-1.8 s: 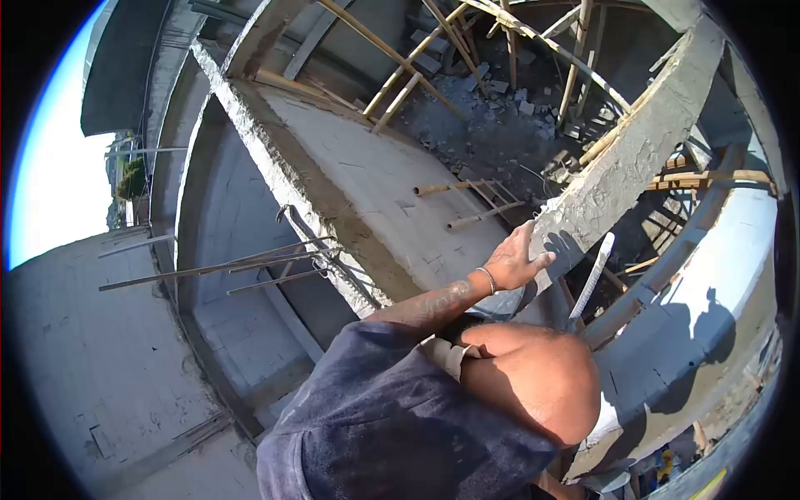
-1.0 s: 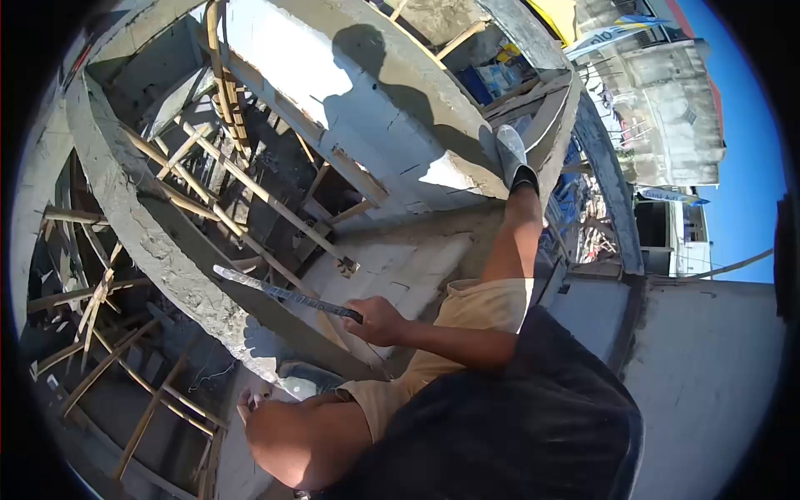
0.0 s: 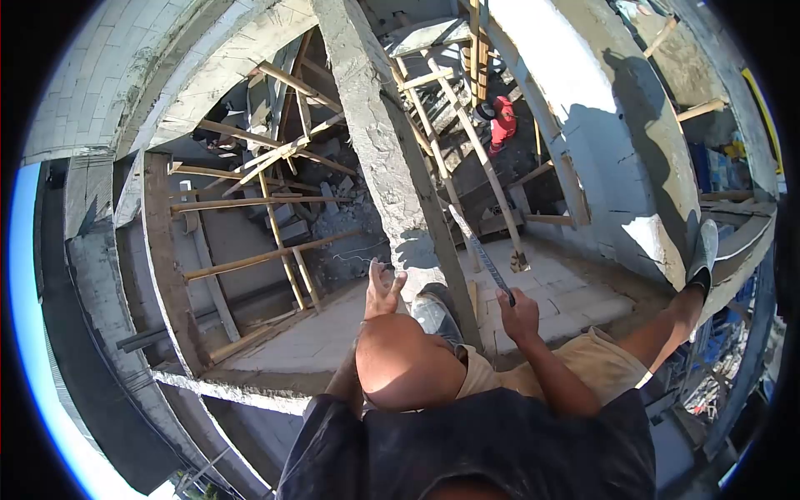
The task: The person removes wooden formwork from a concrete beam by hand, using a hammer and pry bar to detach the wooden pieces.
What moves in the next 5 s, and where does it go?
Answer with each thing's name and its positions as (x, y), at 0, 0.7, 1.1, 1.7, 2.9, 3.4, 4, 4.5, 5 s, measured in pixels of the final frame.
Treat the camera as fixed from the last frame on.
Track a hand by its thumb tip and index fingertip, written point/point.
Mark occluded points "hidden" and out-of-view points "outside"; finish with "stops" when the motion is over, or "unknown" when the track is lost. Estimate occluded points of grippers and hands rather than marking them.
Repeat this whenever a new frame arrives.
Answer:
blue steel pry bar: (490, 266) (491, 256) (467, 272) (506, 222) (420, 121) (441, 135) (457, 109) (432, 71) (432, 71)
left hand: (402, 274)/(378, 259) (482, 258)/(477, 217) (453, 262)/(436, 228) (398, 159)/(374, 142) (390, 130)/(353, 128) stops
right hand: (500, 294)/(508, 304) (488, 263)/(495, 270) (469, 278)/(473, 293) (506, 252)/(508, 260) (424, 132)/(428, 127) (444, 150)/(450, 148) (445, 121)/(448, 118) (425, 72)/(427, 77) (423, 71)/(428, 73)

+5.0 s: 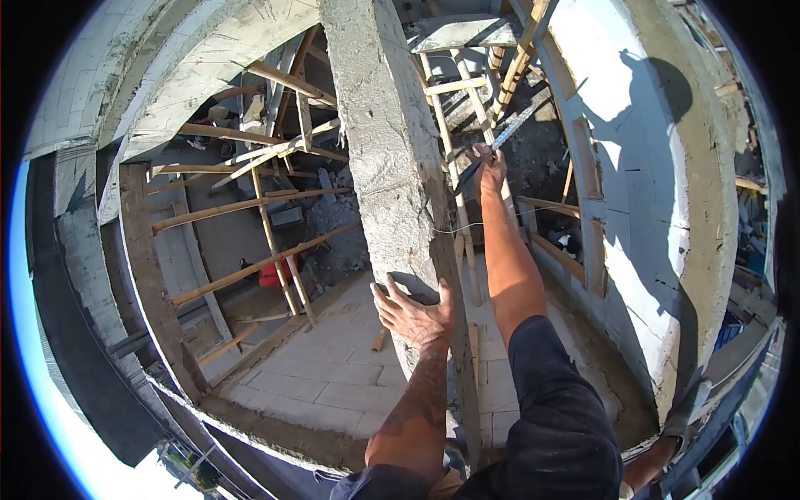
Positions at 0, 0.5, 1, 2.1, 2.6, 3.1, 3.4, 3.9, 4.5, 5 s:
blue steel pry bar: (494, 146) (498, 161) (498, 154) (505, 167) (510, 172) (510, 172) (512, 168) (504, 234) (541, 201) (508, 160)
right hand: (483, 146)/(486, 144) (494, 155)/(491, 156) (494, 146)/(489, 149) (522, 142)/(518, 156) (547, 144)/(542, 161) (544, 145)/(543, 163) (545, 139)/(542, 159) (527, 228)/(521, 231) (594, 181)/(578, 194) (548, 125)/(538, 138)

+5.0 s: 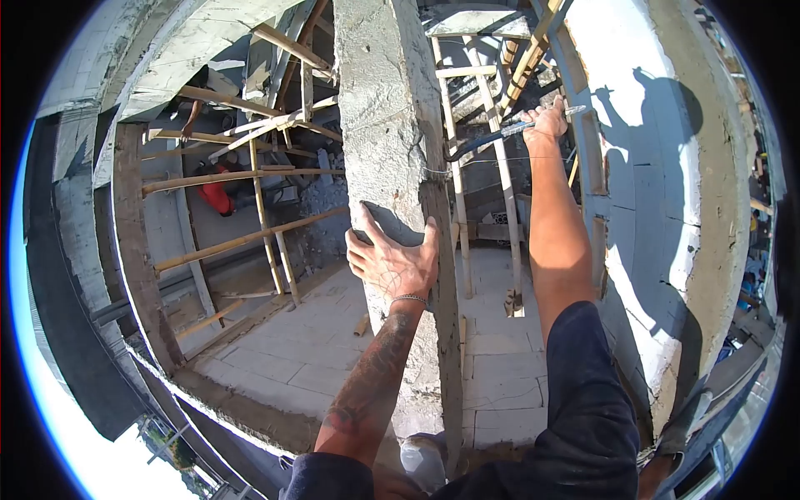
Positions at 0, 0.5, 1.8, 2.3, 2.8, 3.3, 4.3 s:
blue steel pry bar: (515, 127) (521, 152) (492, 190) (506, 120) (550, 298) (580, 458) (518, 441)
left hand: (427, 226)/(357, 210) (427, 226)/(358, 210) (426, 225)/(358, 210) (426, 225)/(357, 209) (430, 226)/(360, 208) (450, 228)/(385, 192) (484, 466)/(479, 453)
right hand: (560, 94)/(549, 106) (568, 137)/(559, 156) (513, 187)/(501, 185) (528, 78)/(513, 99) (564, 240)/(558, 264) (616, 432)/(599, 447) (499, 443)/(494, 430)

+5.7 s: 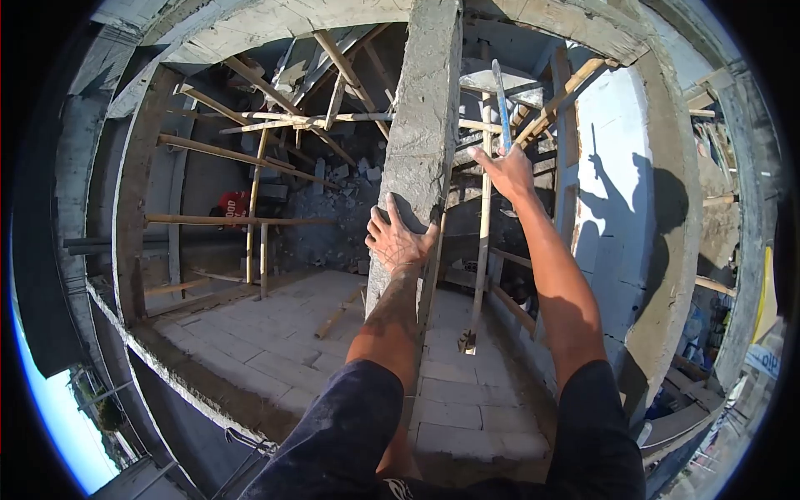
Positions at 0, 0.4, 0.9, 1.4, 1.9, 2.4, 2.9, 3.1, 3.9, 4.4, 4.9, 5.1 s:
blue steel pry bar: (506, 135) (465, 126) (460, 128) (460, 127) (522, 288) (436, 266) (439, 264) (437, 273) (442, 275) (532, 121) (459, 29) (459, 28)
left hand: (431, 227)/(386, 196) (433, 234)/(389, 202) (429, 237)/(387, 206) (430, 237)/(387, 206) (432, 206)/(384, 192) (444, 157)/(403, 116) (437, 153)/(399, 121) (437, 151)/(406, 115) (457, 81)/(415, 56) (447, 81)/(413, 57) stops
right hand: (471, 156)/(504, 157) (429, 142)/(464, 140) (426, 141)/(456, 144) (428, 143)/(457, 146) (488, 294)/(503, 297) (396, 279)/(424, 288) (402, 279)/(428, 285) (404, 282)/(430, 289) (402, 290)/(430, 300) (504, 131)/(520, 142) (435, 38)/(457, 43) (434, 37)/(456, 44)

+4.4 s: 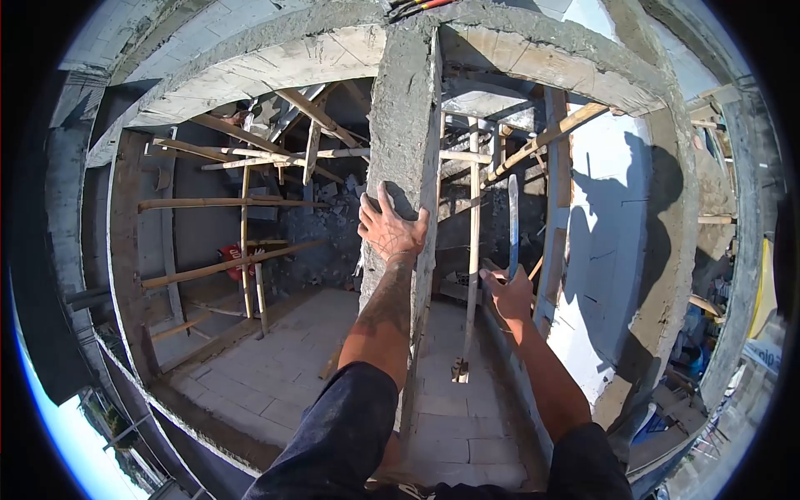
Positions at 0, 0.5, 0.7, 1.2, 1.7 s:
blue steel pry bar: (514, 256) (436, 117) (436, 115) (441, 119) (481, 301)
right hand: (480, 277)/(497, 280) (405, 140)/(433, 137) (404, 139)/(433, 138) (413, 142)/(441, 141) (476, 316)/(476, 328)

